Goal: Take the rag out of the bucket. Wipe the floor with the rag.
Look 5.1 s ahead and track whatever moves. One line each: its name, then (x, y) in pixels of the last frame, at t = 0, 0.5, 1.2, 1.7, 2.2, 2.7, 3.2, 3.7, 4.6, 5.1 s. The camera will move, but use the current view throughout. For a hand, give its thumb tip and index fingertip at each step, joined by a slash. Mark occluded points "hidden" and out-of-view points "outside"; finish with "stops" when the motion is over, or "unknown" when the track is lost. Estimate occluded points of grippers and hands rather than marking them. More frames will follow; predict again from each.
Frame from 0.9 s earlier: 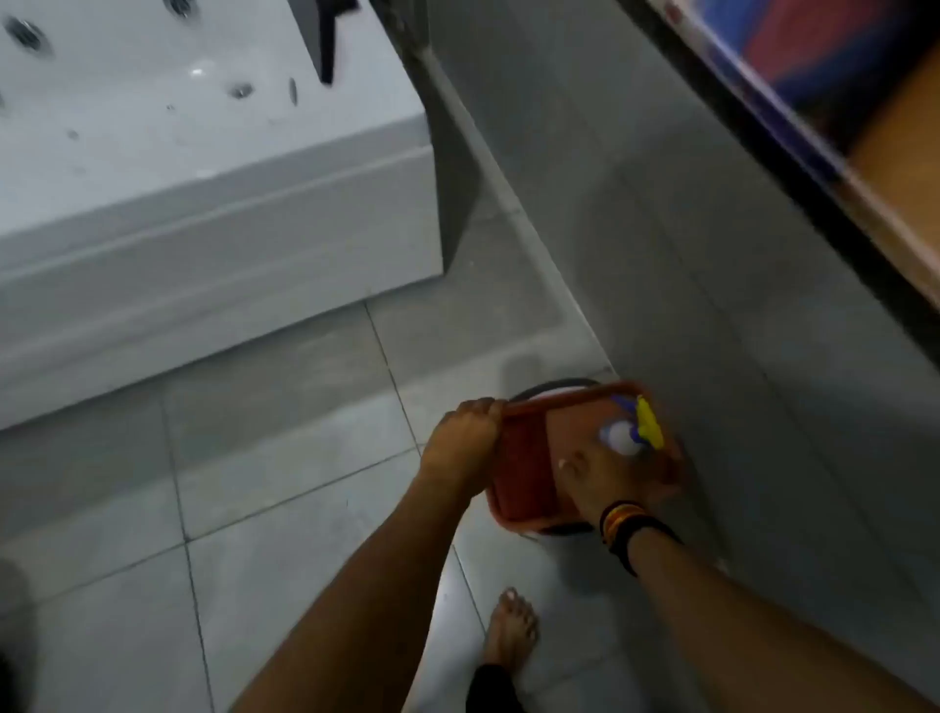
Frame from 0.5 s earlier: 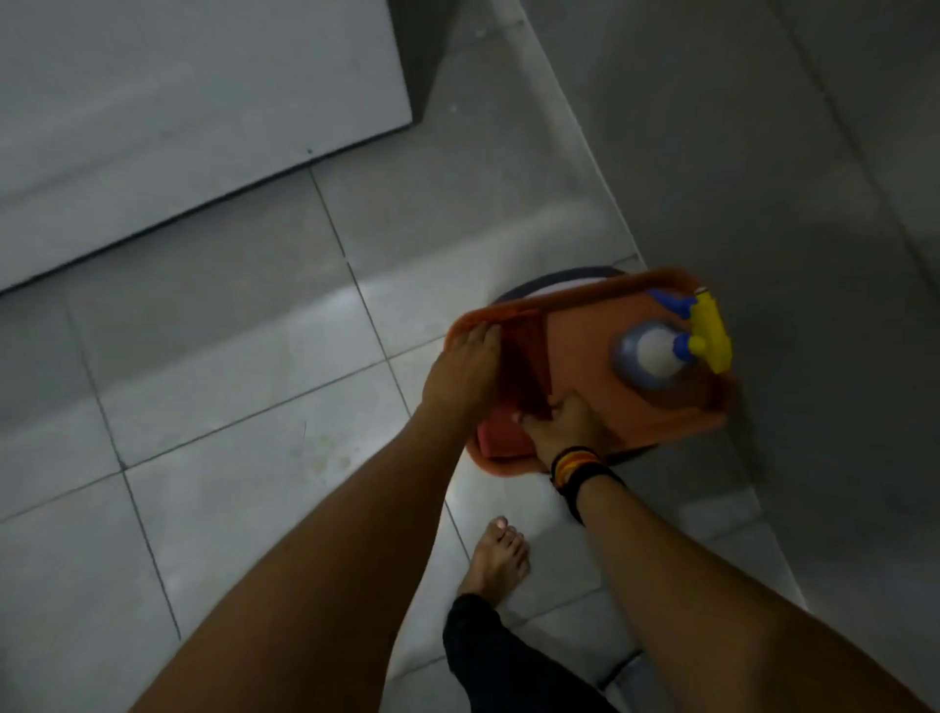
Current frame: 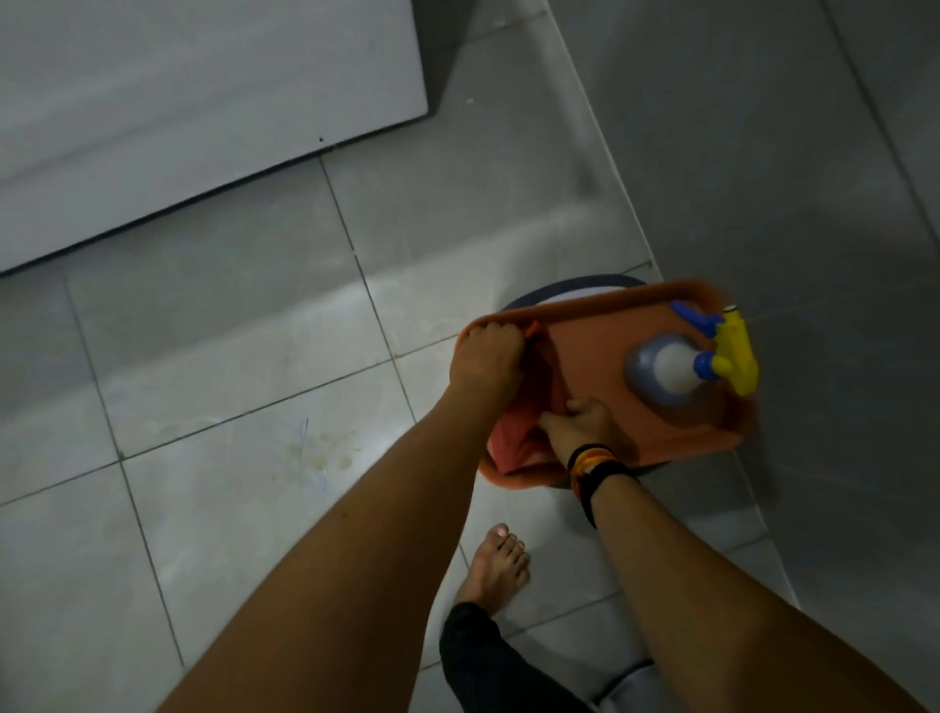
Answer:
red rag: (529, 400) (349, 479) (306, 535) (322, 486) (336, 474) (332, 452) (313, 451) (311, 454) (361, 514) (387, 518)
left hand: (516, 357)/(510, 339) (319, 465)/(320, 452) (298, 559)/(285, 558) (239, 505)/(220, 483) (238, 491)/(217, 468) (240, 491)/(219, 467) (243, 491)/(220, 466) (243, 491)/(222, 466) (260, 495)/(244, 468) (264, 494)/(246, 468)
right hand: (543, 423)/(549, 416) (382, 480)/(383, 467) (341, 517)/(334, 499) (302, 467)/(345, 447) (324, 465)/(342, 435) (322, 441)/(338, 411) (301, 445)/(308, 412) (300, 451)/(299, 419) (350, 508)/(368, 478) (378, 512)/(393, 481)

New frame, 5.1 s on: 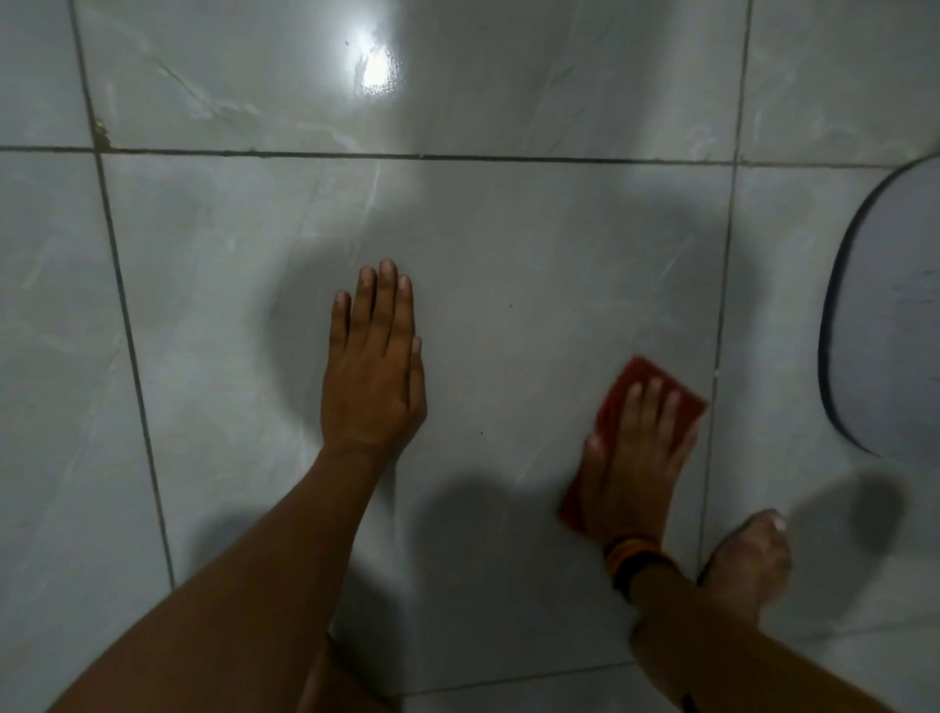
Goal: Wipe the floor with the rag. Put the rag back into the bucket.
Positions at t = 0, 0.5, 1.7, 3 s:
red rag: (633, 447) (667, 304) (548, 294) hidden
right hand: (598, 429)/(640, 386) (629, 293)/(656, 235) (523, 265)/(564, 220) unknown

